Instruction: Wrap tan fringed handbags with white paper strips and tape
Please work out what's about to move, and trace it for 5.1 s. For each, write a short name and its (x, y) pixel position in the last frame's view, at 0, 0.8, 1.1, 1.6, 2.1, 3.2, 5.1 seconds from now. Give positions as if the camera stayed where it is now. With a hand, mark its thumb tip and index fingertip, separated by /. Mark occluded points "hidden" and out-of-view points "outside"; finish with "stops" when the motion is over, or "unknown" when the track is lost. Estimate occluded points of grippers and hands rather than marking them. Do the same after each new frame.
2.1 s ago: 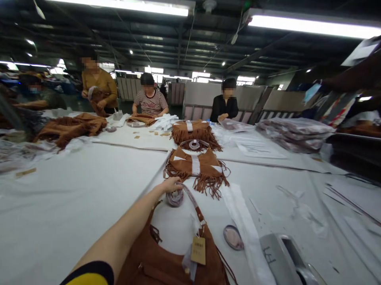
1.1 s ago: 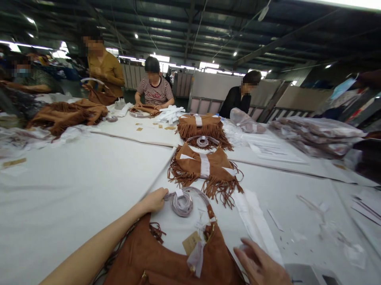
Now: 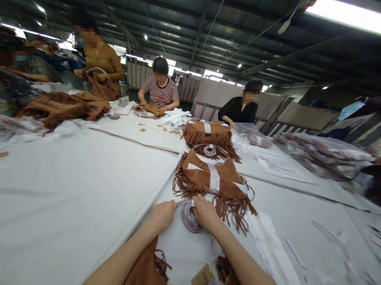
tan fringed handbag: (149, 273) outside outside outside outside outside outside
left hand: (175, 205)/(173, 208) (169, 207)/(167, 196) outside/(101, 264) outside outside (159, 213)/(154, 217) (147, 250)/(144, 256)
right hand: (195, 207)/(193, 203) outside outside outside outside (229, 262)/(229, 272) outside

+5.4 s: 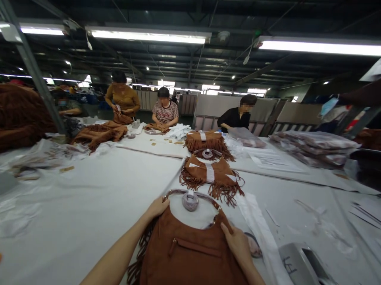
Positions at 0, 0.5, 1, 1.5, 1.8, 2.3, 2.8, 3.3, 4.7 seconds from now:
tan fringed handbag: (190, 260) (190, 258) (191, 259) (191, 258) (190, 251) (190, 258) (190, 258) (191, 254) (190, 253)
left hand: (169, 199)/(166, 203) (167, 195)/(163, 199) (157, 224)/(156, 229) outside/(178, 270) (173, 281)/(176, 254) (164, 283)/(172, 260) outside/(163, 265) outside outside
right hand: (224, 223)/(223, 229) (219, 217)/(220, 225) (222, 217)/(224, 223) (234, 267)/(237, 249) (231, 255)/(233, 239) outside outside outside outside

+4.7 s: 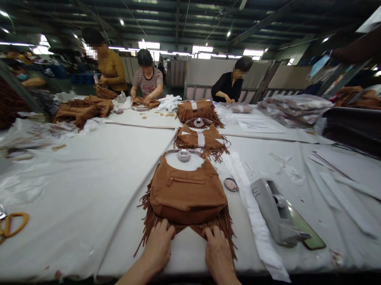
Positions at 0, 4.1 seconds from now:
left hand: (162, 245)/(172, 237) (198, 275)/(198, 266)
right hand: (214, 244)/(204, 234) (199, 230)/(197, 237)

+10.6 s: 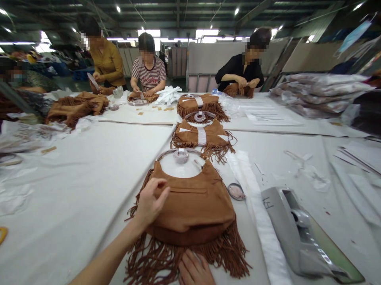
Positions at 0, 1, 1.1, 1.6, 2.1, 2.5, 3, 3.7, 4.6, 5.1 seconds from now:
tan fringed handbag: (188, 207) (181, 211) (180, 208) (181, 211) (180, 211) (182, 209) stops
left hand: (167, 190)/(167, 184) (146, 254)/(151, 255) (142, 257)/(148, 258) (140, 267)/(148, 261) (129, 251)/(131, 238) (147, 189)/(151, 196) (146, 189)/(153, 193) (148, 194)/(142, 199) (157, 235)/(158, 222) (161, 226)/(153, 225)
right hand: (180, 274)/(176, 264) (209, 250)/(206, 246) (207, 251)/(204, 246) (221, 266)/(216, 258) (244, 243)/(242, 235) (222, 196)/(220, 206) (220, 195)/(221, 201) (224, 199)/(225, 203) (216, 232)/(212, 219) (219, 228)/(213, 225)

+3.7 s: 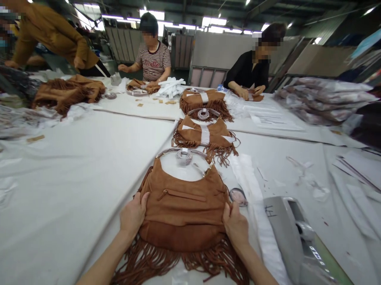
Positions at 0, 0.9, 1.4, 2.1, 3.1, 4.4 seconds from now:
left hand: (147, 194)/(141, 199) (156, 241)/(157, 227) (161, 231)/(152, 229) (162, 235)/(154, 228) (156, 245)/(158, 233) (170, 259)/(182, 230)
right hand: (227, 205)/(227, 208) (218, 240)/(215, 227) (221, 235)/(215, 232) (212, 237)/(214, 224) (214, 250)/(218, 237) (205, 258)/(205, 235)

